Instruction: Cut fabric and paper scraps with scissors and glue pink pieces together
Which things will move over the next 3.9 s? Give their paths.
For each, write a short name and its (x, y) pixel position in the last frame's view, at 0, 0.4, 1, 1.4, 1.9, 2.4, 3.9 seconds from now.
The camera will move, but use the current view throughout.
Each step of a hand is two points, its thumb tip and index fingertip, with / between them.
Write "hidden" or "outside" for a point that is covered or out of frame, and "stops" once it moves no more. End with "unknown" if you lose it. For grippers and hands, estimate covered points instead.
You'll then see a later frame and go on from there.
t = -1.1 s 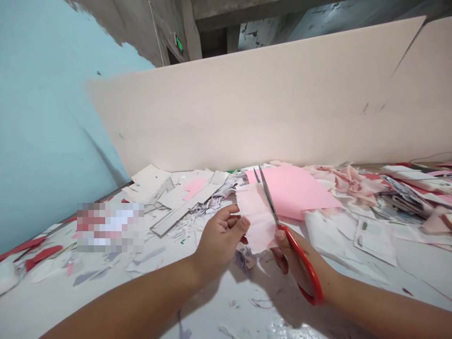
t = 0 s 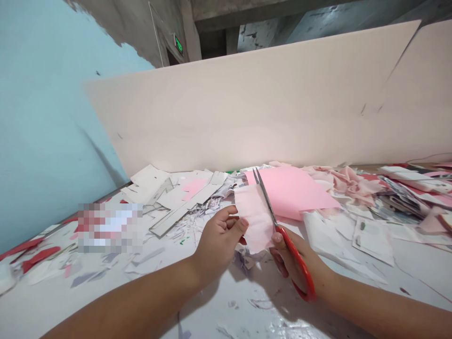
small pale pink fabric piece: (254, 218) (254, 217) (245, 205) (241, 197) (241, 197) (241, 198) (260, 229)
left hand: (249, 217)/(248, 212) (248, 217)/(249, 214) (237, 204)/(234, 208) (233, 200)/(232, 201) (234, 201)/(232, 201) (235, 202)/(234, 203) (255, 226)/(253, 229)
right hand: (271, 230)/(277, 251) (269, 227)/(275, 249) (272, 253)/(263, 244) (272, 242)/(262, 241) (271, 242)/(261, 244) (271, 239)/(269, 253) (268, 235)/(277, 247)

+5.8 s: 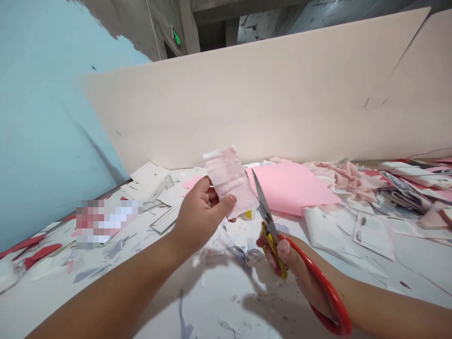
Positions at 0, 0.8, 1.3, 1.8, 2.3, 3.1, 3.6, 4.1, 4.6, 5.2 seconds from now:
red and yellow handled scissors: (271, 234) (271, 232) (272, 232) (271, 232) (271, 232) (307, 202) (311, 196) (289, 205) (307, 216) (284, 217)
small pale pink fabric piece: (230, 181) (232, 185) (233, 187) (234, 188) (235, 189) (269, 245) (261, 222) (254, 224) (259, 216) (243, 201)
left hand: (234, 195)/(229, 189) (238, 200)/(232, 193) (239, 201)/(233, 194) (241, 202)/(233, 195) (243, 204)/(236, 196) (258, 238)/(258, 241) (254, 225)/(249, 225) (237, 204)/(236, 210) (264, 233)/(261, 229) (246, 211)/(243, 211)

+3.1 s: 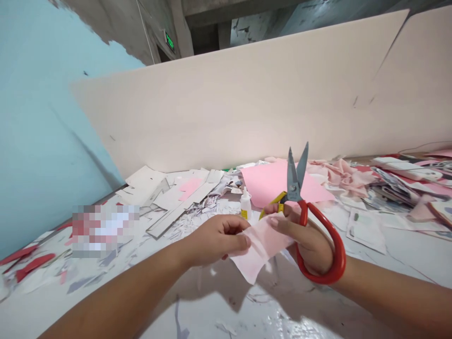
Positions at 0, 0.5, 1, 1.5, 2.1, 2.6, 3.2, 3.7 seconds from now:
red and yellow handled scissors: (297, 201) (301, 195) (282, 204) (298, 215) (277, 217) (264, 227) stops
small pale pink fabric piece: (261, 245) (254, 223) (248, 225) (252, 217) (236, 203) (227, 186) stops
left hand: (251, 239)/(250, 242) (247, 226)/(242, 226) (230, 206)/(230, 211) (257, 234)/(255, 229) (239, 212)/(236, 212) (232, 199)/(227, 202) stops
right hand: (268, 218)/(270, 217) (272, 210)/(275, 202) (266, 230)/(264, 217) (265, 230)/(266, 226) (259, 234)/(259, 227) (262, 238)/(249, 242) (260, 239)/(250, 246) (259, 238)/(253, 251)

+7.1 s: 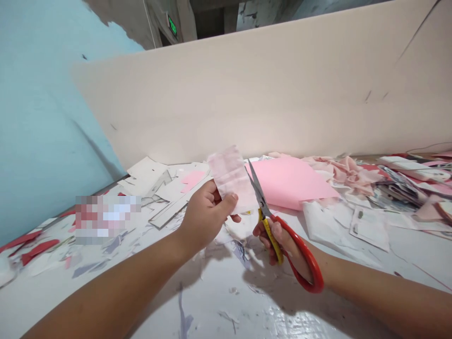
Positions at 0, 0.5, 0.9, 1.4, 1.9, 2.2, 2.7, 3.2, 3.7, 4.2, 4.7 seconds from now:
red and yellow handled scissors: (268, 216) (270, 225) (269, 225) (268, 224) (268, 224) (269, 224) (269, 224) (267, 222) (267, 222) (270, 214) (271, 223)
left hand: (239, 193)/(234, 192) (238, 194)/(235, 194) (238, 194)/(234, 195) (235, 192)/(232, 192) (237, 193)/(232, 193) (238, 193)/(233, 194) (237, 192)/(232, 194) (237, 191)/(233, 190) (236, 190)/(232, 192) (236, 190)/(231, 192) (241, 199)/(237, 203)
right hand: (271, 220)/(259, 236) (272, 239)/(269, 254) (272, 238)/(268, 255) (267, 239)/(265, 254) (268, 237)/(270, 255) (269, 235)/(274, 256) (267, 236)/(274, 255) (266, 236)/(276, 255) (262, 234)/(272, 253) (267, 219)/(268, 243) (273, 238)/(267, 250)

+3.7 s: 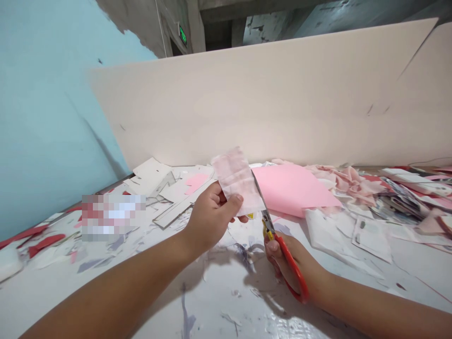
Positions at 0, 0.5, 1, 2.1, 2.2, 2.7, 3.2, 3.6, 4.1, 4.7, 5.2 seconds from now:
small pale pink fabric piece: (238, 182) (237, 182) (243, 191) (253, 202) (253, 202) (254, 204) (254, 205) (251, 204) (251, 203) (251, 202) (246, 198)
left hand: (244, 194)/(238, 196) (243, 194)/(237, 196) (247, 203)/(243, 207) (255, 211)/(253, 215) (254, 211)/(252, 215) (257, 215)/(252, 219) (257, 214)/(252, 219) (255, 214)/(252, 218) (254, 212)/(252, 216) (254, 212)/(252, 215) (249, 207)/(245, 213)
right hand: (266, 238)/(275, 258) (271, 224)/(272, 248) (277, 242)/(271, 254) (273, 238)/(276, 260) (273, 238)/(276, 261) (274, 237)/(279, 262) (273, 238)/(278, 262) (268, 236)/(277, 259) (269, 234)/(273, 255) (265, 230)/(275, 261) unknown

